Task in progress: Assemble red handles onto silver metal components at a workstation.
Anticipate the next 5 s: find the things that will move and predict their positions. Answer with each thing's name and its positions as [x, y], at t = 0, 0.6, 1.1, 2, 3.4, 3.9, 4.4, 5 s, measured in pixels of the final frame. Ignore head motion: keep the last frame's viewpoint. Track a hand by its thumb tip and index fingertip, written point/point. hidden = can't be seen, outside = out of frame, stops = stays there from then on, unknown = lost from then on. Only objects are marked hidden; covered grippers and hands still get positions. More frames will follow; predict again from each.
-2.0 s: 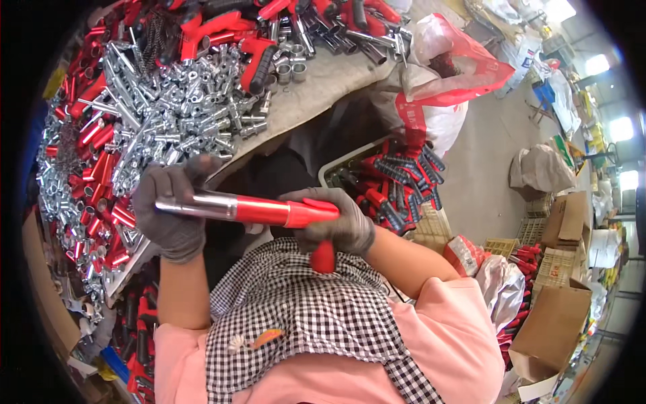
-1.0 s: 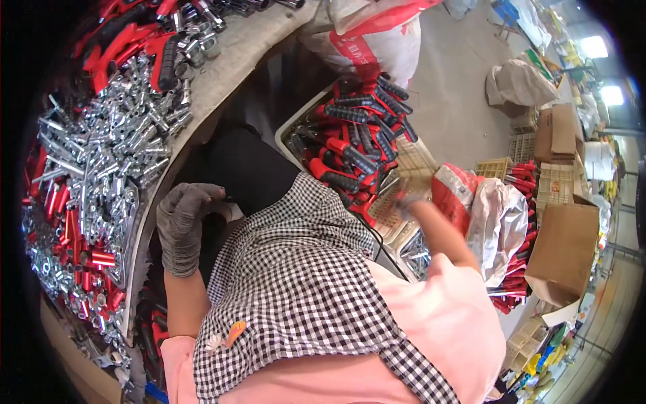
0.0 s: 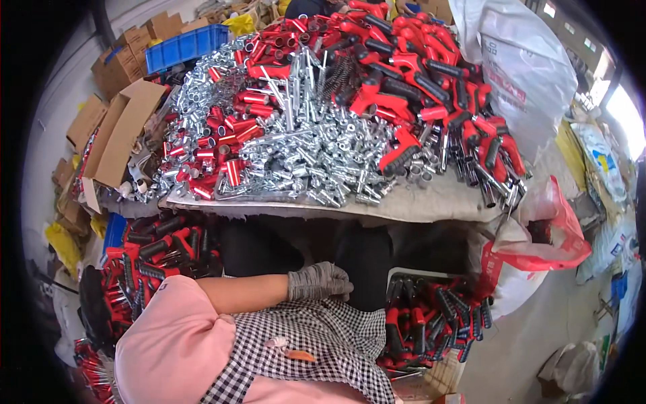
slotted silver inner tube: hidden hidden hidden hidden [287, 184] [270, 201] [263, 221] [303, 180]
left hand: [351, 289]/[347, 298] [363, 302]/[355, 307] [348, 271]/[346, 275] [246, 186]/[247, 182] [218, 129]/[202, 123] [192, 134]/[201, 131] [259, 244]/[271, 230] [192, 137]/[188, 138]
right hand: [389, 308]/[390, 299] [384, 332]/[383, 322] [407, 341]/[404, 331] [290, 139]/[292, 132] [272, 212]/[283, 191] [268, 220]/[272, 208] [254, 256]/[271, 201] [308, 177]/[296, 182]

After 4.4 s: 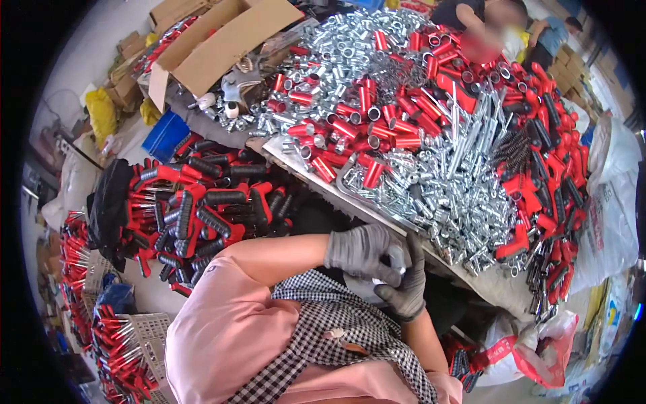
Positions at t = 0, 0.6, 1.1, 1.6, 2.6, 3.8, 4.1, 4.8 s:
slotted silver inner tube: [400, 259] [452, 240] [416, 261] [420, 289] [491, 322] [398, 280] [418, 281] [406, 301]
chrome outer sleeve: hidden hidden hidden hidden hidden [379, 260] [402, 258] [390, 282]
left hand: [393, 285]/[403, 271] [318, 89]/[311, 85] [377, 220]/[387, 210] [406, 296]/[423, 281] [537, 264]/[539, 248] [375, 250]/[383, 240] [395, 196]/[400, 187] [396, 247]/[393, 251]
right hand: [380, 291]/[409, 236] [463, 246]/[441, 233] [427, 282]/[425, 265] [413, 300]/[436, 275] [484, 334]/[487, 328] [386, 288]/[391, 271] [407, 284]/[411, 273] [383, 303]/[405, 276]

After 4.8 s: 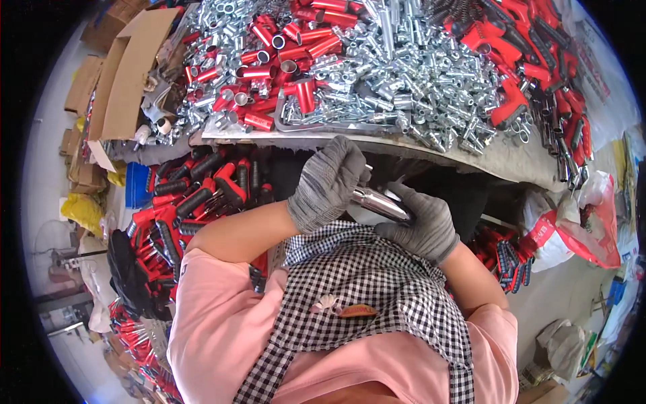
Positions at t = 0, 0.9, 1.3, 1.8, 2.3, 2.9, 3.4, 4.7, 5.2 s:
slotted silver inner tube: [404, 215] hidden hidden [384, 211] [386, 200] [374, 210] hidden hidden hidden
chrome outer sleeve: [376, 201] [381, 212] [363, 216] [349, 186] [360, 166] [349, 180] [374, 185] hidden hidden
red metal sleeve: hidden hidden hidden hidden hidden [314, 143] [365, 145] [344, 148] [387, 180]
left hand: [362, 160]/[362, 165] [356, 219]/[361, 200] [352, 230]/[343, 205] [305, 140]/[289, 116] [268, 116]/[261, 113] [292, 150]/[306, 117] [351, 141]/[370, 117] [357, 176]/[351, 162] [386, 197]/[382, 178]
right hand: [380, 228]/[392, 186] [379, 226]/[386, 194] [373, 231]/[377, 203] [382, 222]/[377, 190] [380, 207]/[378, 181] [382, 220]/[359, 206] [391, 207]/[366, 190] [405, 40]/[392, 26] [404, 186]/[409, 134]

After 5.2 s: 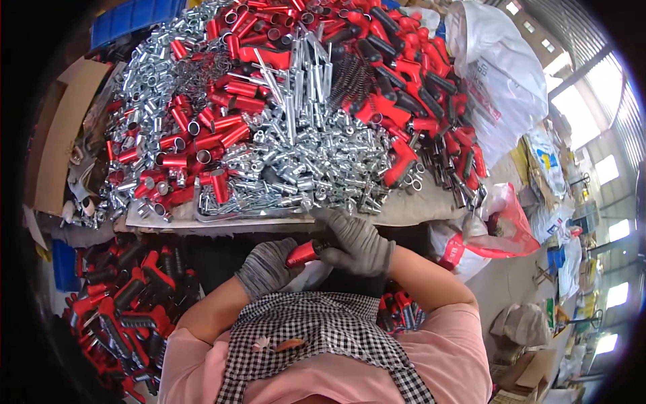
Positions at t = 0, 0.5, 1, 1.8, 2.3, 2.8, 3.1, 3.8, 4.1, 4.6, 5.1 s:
slotted silver inner tube: hidden hidden hidden hidden hidden hidden hidden hidden [212, 256] [210, 244] [208, 231]
red metal sleeve: [302, 254] [304, 255] [273, 221] [238, 212] [273, 226] [283, 231] [283, 227] [276, 244] [291, 253] [305, 300] [298, 254]
black coil spring: [325, 245] [330, 235] [273, 193] [231, 187] [267, 198] [284, 210] [284, 208] [309, 238] [317, 255] hidden hidden
red pistol-grip handle: [402, 162] [409, 158] [353, 237] [325, 257] [316, 267] [321, 264] [321, 265] [368, 253] [365, 258] [353, 272] [345, 275]
left hand: [304, 269]/[297, 253] [310, 270]/[299, 256] [310, 249]/[283, 214] [268, 217]/[256, 210] [300, 238]/[290, 228] [321, 262]/[294, 225] [308, 246]/[294, 229] [262, 255]/[257, 234] [272, 266]/[269, 241] [290, 328]/[291, 317] [271, 252]/[270, 236]
right hand: [319, 259]/[316, 213] [403, 153]/[414, 147] [361, 238]/[343, 206] [331, 254]/[310, 234] [318, 265]/[296, 233] [328, 263]/[316, 222] [326, 269]/[302, 236] [378, 251]/[353, 231] [364, 269]/[348, 240] [351, 298]/[334, 299] [331, 260]/[311, 261]

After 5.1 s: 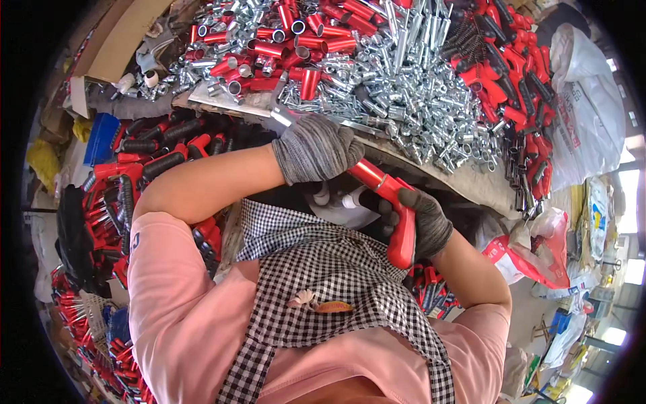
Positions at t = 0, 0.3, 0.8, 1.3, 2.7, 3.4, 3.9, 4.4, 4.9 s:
slotted silver inner tube: [282, 117] [295, 90] [282, 123] [282, 160] [257, 79] [436, 98] [444, 117] [417, 50] [427, 76]
chrome outer sleeve: hidden hidden hidden hidden [276, 109] [392, 135] [404, 142] [386, 90] [400, 105]
red metal sleeve: [366, 174] [364, 162] [362, 180] [356, 192] [304, 157] [353, 168] [367, 165] [352, 131] [369, 142]
red pistol-grip handle: [403, 215] [406, 219] [395, 211] [396, 209] [319, 202] [326, 195] [343, 183] [322, 174] [340, 195]
white wiping cloth: hidden hidden hidden hidden hidden hidden hidden [121, 83] [306, 149]
left hand: [339, 162]/[344, 146] [346, 139]/[353, 130] [343, 164]/[346, 150] [336, 195]/[332, 176] [283, 124]/[292, 110] [151, 97]/[152, 102] [126, 85]/[118, 94] [116, 68]/[117, 74] [308, 157]/[295, 135]
right hand: [400, 189]/[374, 188] [436, 187]/[367, 185] [382, 225]/[375, 203] [383, 224]/[381, 200] [321, 202]/[326, 171] [319, 215]/[312, 188] [334, 202]/[340, 168] [311, 200]/[308, 155] [328, 221]/[322, 189]

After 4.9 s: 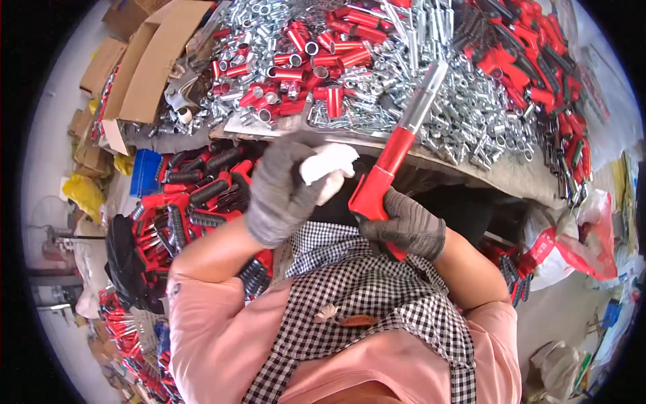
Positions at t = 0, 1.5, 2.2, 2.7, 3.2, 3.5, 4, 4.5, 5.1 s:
slotted silver inner tube: [437, 73] [329, 26] [333, 25] [347, 30] [331, 41] [337, 39] [357, 24] [336, 41] [318, 31]
chrome outer sleeve: [418, 108] [371, 73] [372, 69] [382, 71] [368, 81] [372, 80] [391, 73] [370, 84] [360, 74]
red metal sleeve: [395, 150] [404, 128] [403, 125] [409, 121] [398, 128] [400, 129] [414, 129] [397, 133] [396, 128]
red pistol-grip handle: [373, 205] [424, 197] [421, 197] [427, 193] [416, 194] [417, 198] [427, 198] [415, 200] [416, 195]
white wiping cloth: [328, 167] [405, 187] [410, 192] [397, 173] [382, 154] [398, 165] [395, 174] [405, 186] [230, 93]
left hand: [331, 174]/[316, 155] [407, 195]/[400, 171] [411, 182]/[395, 170] [408, 167]/[393, 155] [383, 160]/[376, 145] [410, 172]/[395, 158] [417, 181]/[403, 172] [410, 182]/[400, 176] [208, 80]/[202, 79]
right hand: [363, 231]/[356, 201] [415, 218]/[390, 158] [400, 218]/[381, 157] [401, 209]/[396, 166] [423, 210]/[405, 189] [418, 219]/[396, 184] [412, 217]/[396, 160] [407, 216]/[387, 177] [416, 212]/[403, 189]

